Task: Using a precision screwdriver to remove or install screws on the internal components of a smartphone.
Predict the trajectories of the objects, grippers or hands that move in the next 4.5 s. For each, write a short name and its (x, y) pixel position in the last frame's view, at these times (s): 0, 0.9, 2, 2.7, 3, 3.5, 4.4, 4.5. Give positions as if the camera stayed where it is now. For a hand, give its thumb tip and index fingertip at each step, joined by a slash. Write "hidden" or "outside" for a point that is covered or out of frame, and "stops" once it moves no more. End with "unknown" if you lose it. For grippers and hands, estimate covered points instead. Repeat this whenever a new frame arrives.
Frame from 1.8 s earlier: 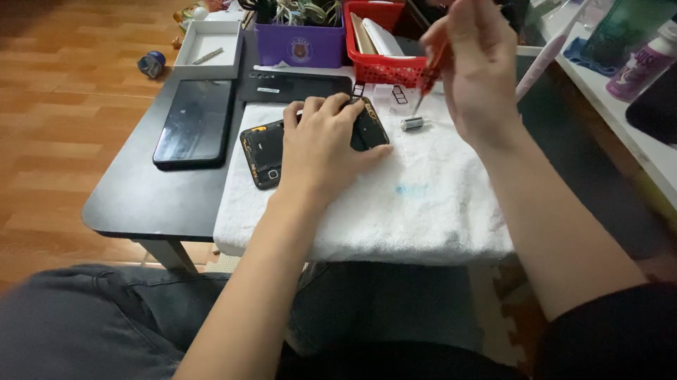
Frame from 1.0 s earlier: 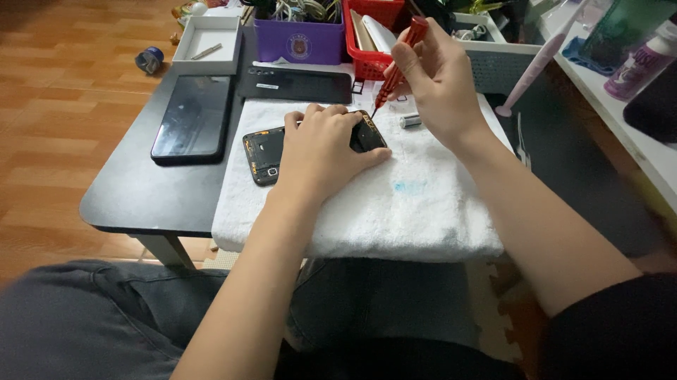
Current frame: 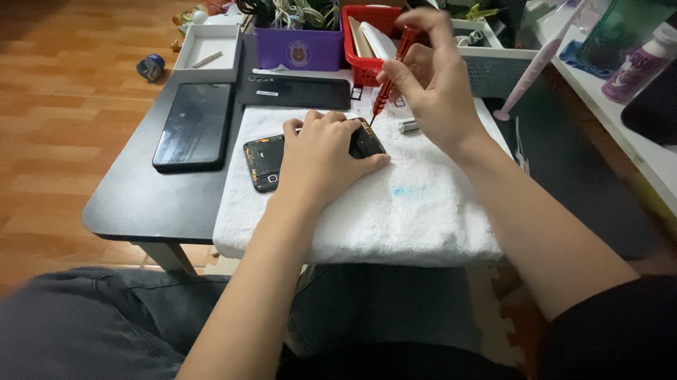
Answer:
red precision screwdriver: (392, 74) (392, 72) (388, 74) (386, 75) (386, 74) (386, 71) (386, 118) (386, 119)
left hand: (390, 160)/(360, 129) (390, 159)/(360, 127) (390, 159)/(356, 129) (390, 159)/(357, 127) (390, 159)/(360, 124) (390, 158)/(356, 125) (385, 165)/(349, 110) (384, 164)/(349, 109)
right hand: (382, 62)/(399, 24) (392, 63)/(400, 27) (373, 69)/(403, 33) (377, 67)/(401, 33) (378, 63)/(401, 28) (374, 74)/(397, 23) (366, 129)/(369, 122) (376, 129)/(372, 127)

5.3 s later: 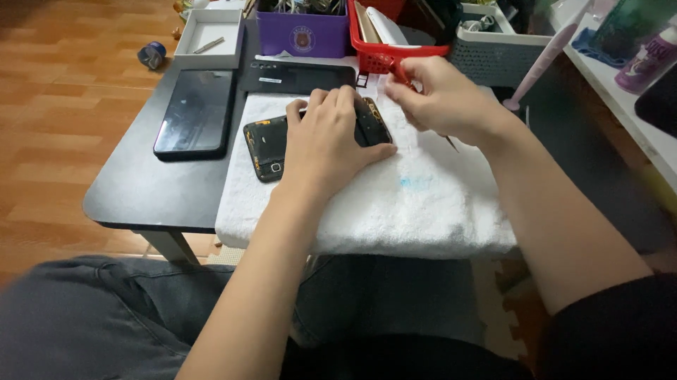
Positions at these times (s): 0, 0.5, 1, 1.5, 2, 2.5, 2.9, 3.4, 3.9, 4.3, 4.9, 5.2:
red precision screwdriver: (413, 91) (410, 88) (403, 87) (400, 87) (403, 86) (415, 98) (417, 95) (428, 51) (408, 56) (405, 61) (404, 61) (400, 60)
left hand: (394, 149)/(356, 115) (392, 152)/(357, 106) (390, 152)/(359, 106) (388, 150)/(361, 104) (390, 152)/(360, 109) (389, 154)/(363, 107) (392, 152)/(361, 107) (405, 159)/(362, 125) (402, 158)/(354, 151) stops
right hand: (382, 88)/(391, 99) (382, 77)/(393, 94) (379, 80)/(391, 92) (377, 83)/(387, 86) (371, 81)/(390, 94) (375, 81)/(381, 92) (384, 79)/(380, 85) (443, 7)/(415, 1) (411, 26)/(411, 35) (407, 32)/(406, 33) (404, 33)/(405, 36) (395, 36)/outside

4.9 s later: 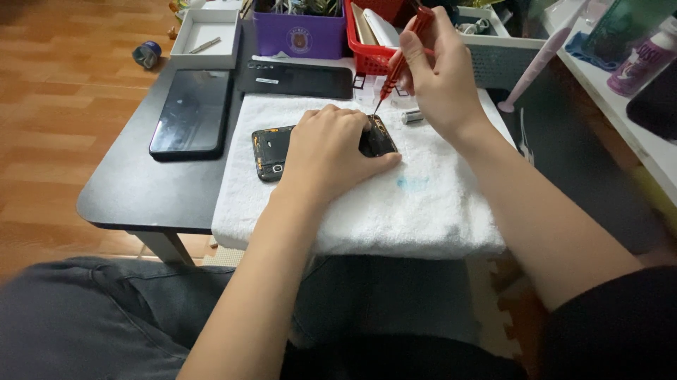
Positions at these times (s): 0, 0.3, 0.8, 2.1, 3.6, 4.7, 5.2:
red precision screwdriver: (401, 62) (397, 61) (387, 56) (386, 58) (386, 58) (388, 59) (392, 60)
right hand: (401, 35)/(402, 38) (393, 37)/outside (387, 45)/(394, 3) (388, 44)/(392, 5) (386, 53)/(392, 9) (375, 49)/(397, 8) (380, 58)/(406, 14)

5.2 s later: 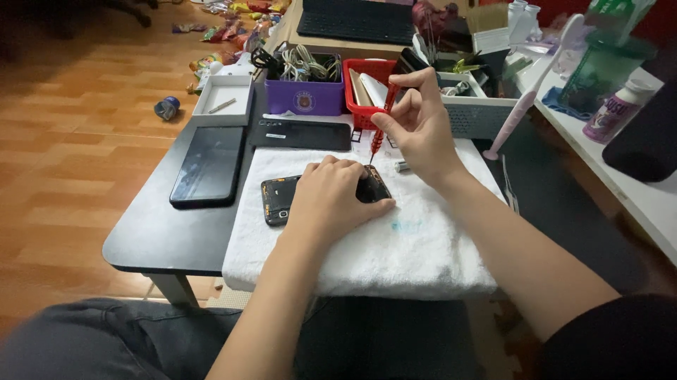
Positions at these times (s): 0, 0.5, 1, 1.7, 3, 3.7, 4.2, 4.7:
right hand: (372, 119)/(393, 85) (378, 115)/(386, 83) (376, 108)/(388, 83) (376, 110)/(385, 80) (367, 117)/(382, 82) (370, 120)/(380, 80) (366, 119)/(378, 84) (367, 120)/(385, 83)

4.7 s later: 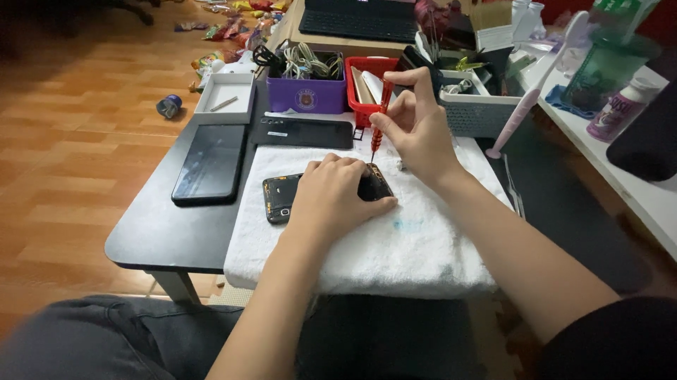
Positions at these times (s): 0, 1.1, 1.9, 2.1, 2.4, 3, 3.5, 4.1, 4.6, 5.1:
red precision screwdriver: (381, 118) (465, 91) (462, 94) (462, 94) (464, 92) (407, 113) (399, 119) (405, 116) stops
opened black smartphone with exposed internals: (328, 191) (325, 192) (325, 192) (325, 192) (325, 192) (313, 188) stops
left hand: (396, 204)/(360, 188) (394, 204)/(361, 186) (395, 204)/(361, 186) (395, 203)/(360, 188) (395, 203)/(361, 185) (384, 189)/(350, 180) (363, 146)/(351, 143) (353, 212)/(350, 218) (347, 204)/(340, 215) (354, 149)/(350, 153)
right hand: (369, 118)/(388, 81) (469, 78)/(492, 58) (465, 82)/(487, 63) (466, 81)/(487, 64) (468, 79)/(491, 61) (407, 98)/(424, 75) (399, 106)/(412, 81) (405, 102)/(420, 76) (407, 100)/(420, 73) (408, 98)/(436, 55)

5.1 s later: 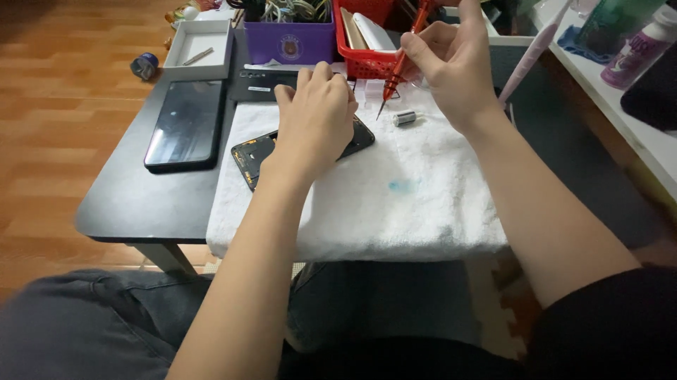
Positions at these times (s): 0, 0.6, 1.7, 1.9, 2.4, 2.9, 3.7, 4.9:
red precision screwdriver: (404, 55) (406, 57) (477, 38) (478, 37) (475, 40) (482, 39) (487, 35) (471, 4)
left hand: (346, 103)/(341, 108) (348, 136)/(358, 148) (417, 71)/(416, 78) (415, 72)/(416, 72) (424, 66)/(434, 62) (419, 66)/(435, 63) (413, 51)/(420, 60) (422, 12)/(432, 16)
right hand: (406, 38)/outside (410, 35)/outside (489, 9)/outside (494, 2)/(503, 6) (500, 2)/(507, 1) (508, 0)/(505, 3) outside outside

